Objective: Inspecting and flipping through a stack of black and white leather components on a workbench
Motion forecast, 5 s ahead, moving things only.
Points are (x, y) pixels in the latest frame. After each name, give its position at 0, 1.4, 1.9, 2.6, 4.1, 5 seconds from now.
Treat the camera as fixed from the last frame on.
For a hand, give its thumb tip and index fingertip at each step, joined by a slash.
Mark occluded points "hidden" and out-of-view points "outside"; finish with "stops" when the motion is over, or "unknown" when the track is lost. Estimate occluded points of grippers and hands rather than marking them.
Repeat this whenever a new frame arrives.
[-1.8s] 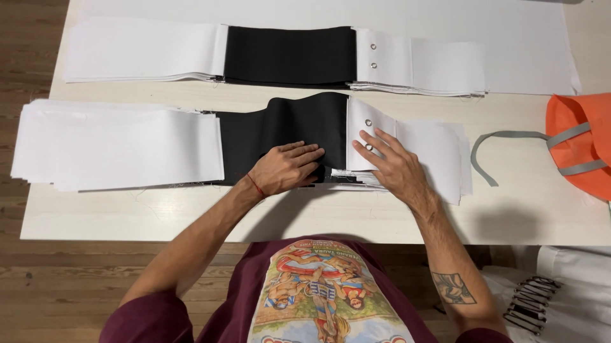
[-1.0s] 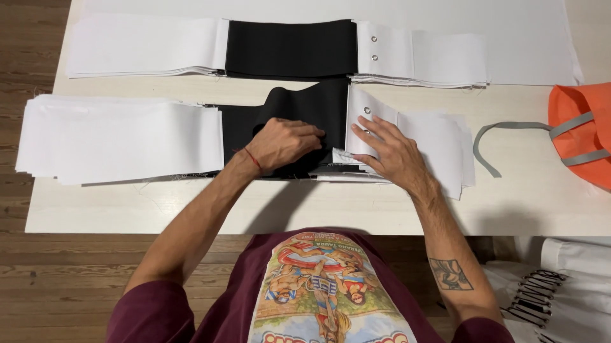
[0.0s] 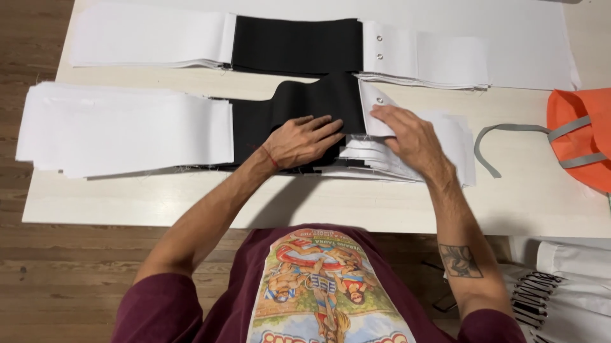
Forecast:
bundle of black and white strips: (304, 105) (299, 108) (297, 107) (297, 107) (296, 98) (382, 100)
left hand: (330, 140)/(339, 134) (322, 156)/(321, 145) (312, 148)/(316, 143) (320, 139)/(322, 140) (338, 120)/(344, 120) (277, 135)/(288, 115)
right hand: (378, 135)/(371, 114) (368, 143)/(357, 120) (360, 141)/(351, 123) (341, 151)/(351, 116) (379, 134)/(380, 112) unknown

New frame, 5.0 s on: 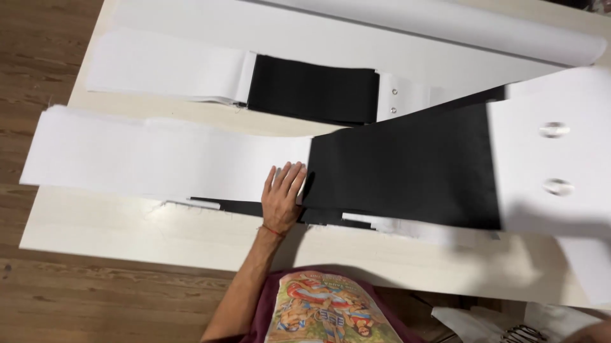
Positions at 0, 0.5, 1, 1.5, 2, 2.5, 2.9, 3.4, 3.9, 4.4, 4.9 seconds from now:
bundle of black and white strips: (401, 170) (451, 103) (357, 27) (305, 96) (330, 97) (323, 94) stops
bundle of black and white strips: hidden (279, 184) (279, 184) (279, 184) (279, 184) (279, 184) (279, 184) (299, 189) (298, 178) (306, 177) (306, 173)
left hand: (293, 183)/(306, 167) (233, 108)/(242, 99) outside (121, 99)/(133, 84) (104, 85)/(107, 85) (327, 206)/(325, 168) (327, 241)/(337, 216) (353, 225)/(356, 206) (345, 214)/(347, 200) (353, 226)/(352, 214) (340, 224)/(350, 208)

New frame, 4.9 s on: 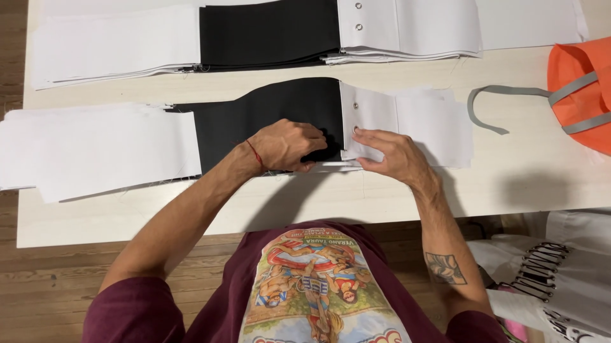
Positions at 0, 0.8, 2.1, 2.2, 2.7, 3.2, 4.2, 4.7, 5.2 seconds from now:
bundle of black and white strips: (271, 122) (270, 114) (276, 114) (274, 113) (272, 112) (280, 113) (287, 114) (286, 117) (283, 113)
left hand: (314, 167)/(322, 148) (304, 165)/(301, 148) (297, 147)/(296, 146) (297, 143)/(295, 145) (299, 139)/(296, 141) (314, 153)/(308, 140) (307, 147)/(311, 148) (305, 164)/(303, 156) (302, 150)/(298, 153)
right hand: (358, 162)/(352, 139) (335, 160)/(341, 148) (356, 138)/(337, 140) (353, 142)/(337, 140) (324, 156)/(338, 138) (344, 139)/(346, 137) (361, 146)/(360, 146) (373, 156)/(352, 152) (370, 153)/(347, 156)

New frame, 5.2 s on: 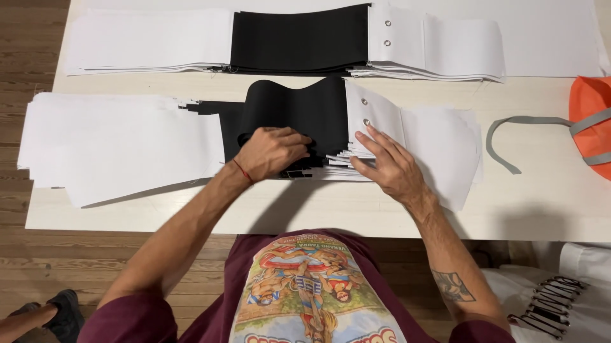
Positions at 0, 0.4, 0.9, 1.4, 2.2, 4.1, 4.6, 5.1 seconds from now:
bundle of black and white strips: (291, 112) (293, 110) (295, 111) (292, 104) (290, 98) outside outside outside
left hand: (306, 148)/(302, 152) (311, 146)/(307, 145) (322, 146)/(316, 149) (321, 141)/(317, 140) (310, 128)/(327, 123) (274, 102)/(251, 79) (139, 21)/outside outside
right hand: (373, 155)/(349, 156) (349, 160)/(368, 132) (366, 143)/(362, 124) (370, 136)/(356, 115) (362, 122)/(352, 108) unknown

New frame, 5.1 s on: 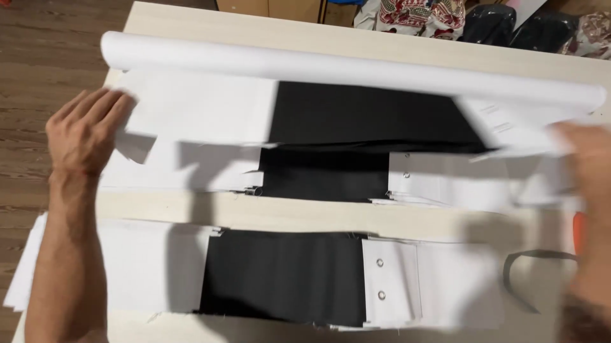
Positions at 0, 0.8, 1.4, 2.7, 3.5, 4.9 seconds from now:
bundle of black and white strips: (370, 116) (305, 170) stops
bundle of black and white strips: (284, 276) (284, 276) (284, 276) (295, 279) (292, 283) (316, 283)
left hand: (130, 99)/(136, 104) (101, 182)/(121, 168) (344, 339)/(346, 281) (354, 335)/(358, 288) (354, 314)/(360, 297) (386, 321)/(389, 304)
right hand: (529, 155)/(525, 135) (474, 221)/(464, 198) (377, 322)/(394, 277) (399, 301)/(390, 287) (396, 317)/(403, 311) (415, 306)/(416, 305)

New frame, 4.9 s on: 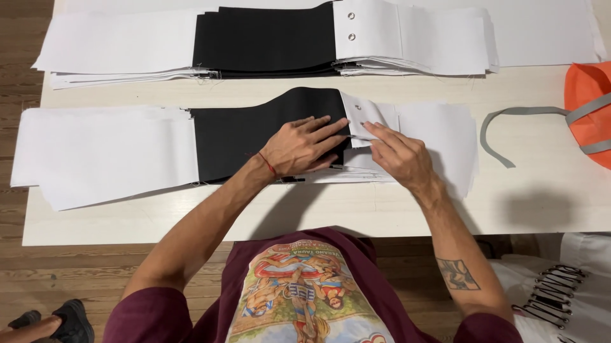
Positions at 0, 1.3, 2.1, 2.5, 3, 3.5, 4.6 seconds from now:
left hand: (339, 157)/(341, 141) (334, 154)/(340, 156) (333, 164)/(331, 154) (334, 160)/(335, 156) (334, 152)/(333, 151) (333, 158)/(328, 151) (316, 149)/(319, 146)
right hand: (370, 145)/(372, 145) (356, 149)/(356, 135) (358, 160)/(355, 139) (363, 159)/(361, 140) (359, 156)/(360, 139) (357, 156)/(355, 132) (347, 136)/(338, 126)

